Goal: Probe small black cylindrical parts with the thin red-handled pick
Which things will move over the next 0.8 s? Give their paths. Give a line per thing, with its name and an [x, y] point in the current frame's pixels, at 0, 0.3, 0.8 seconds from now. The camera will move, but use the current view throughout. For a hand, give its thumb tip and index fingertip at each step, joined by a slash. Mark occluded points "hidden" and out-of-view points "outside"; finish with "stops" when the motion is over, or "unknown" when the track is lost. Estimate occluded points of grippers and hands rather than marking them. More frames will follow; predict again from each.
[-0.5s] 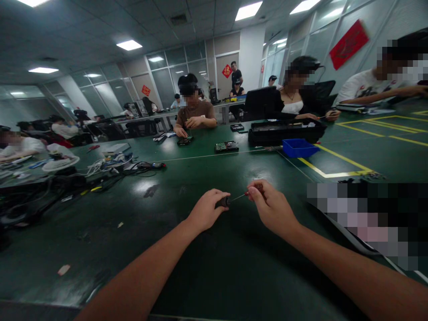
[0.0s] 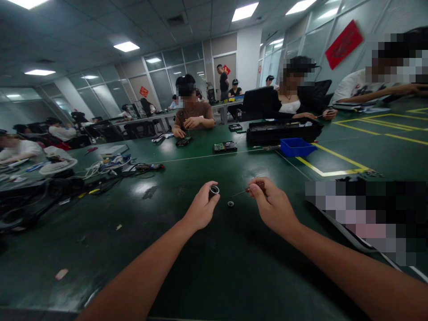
small black cylindrical part: [213, 192] [218, 200] [225, 200]
left hand: [218, 195]/[218, 184] [228, 201]/[225, 199] [231, 204]/[230, 202]

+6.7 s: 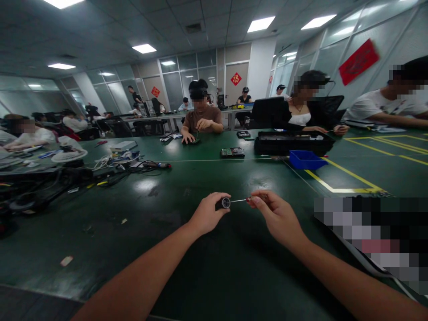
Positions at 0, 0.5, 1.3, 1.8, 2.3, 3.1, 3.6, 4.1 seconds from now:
right hand: [253, 196]/[250, 194] [253, 201]/[250, 201] [256, 193]/[253, 195] [261, 188]/[257, 194] [257, 192]/[252, 194] [253, 197]/[247, 199] [257, 193]/[253, 197] [260, 191]/[255, 194]

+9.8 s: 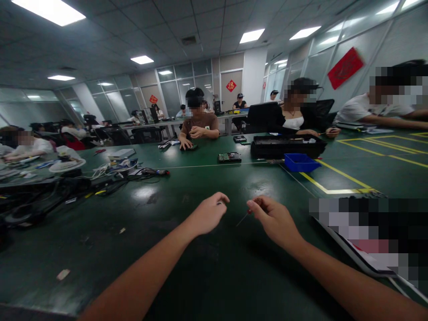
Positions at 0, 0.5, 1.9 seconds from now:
thin red-handled pick: [247, 213] [243, 205] [250, 203]
left hand: [222, 209]/[228, 203] [225, 216]/[230, 206] [229, 215]/[232, 203]
right hand: [249, 201]/[249, 210] [250, 201]/[246, 200] [259, 192]/[255, 198]

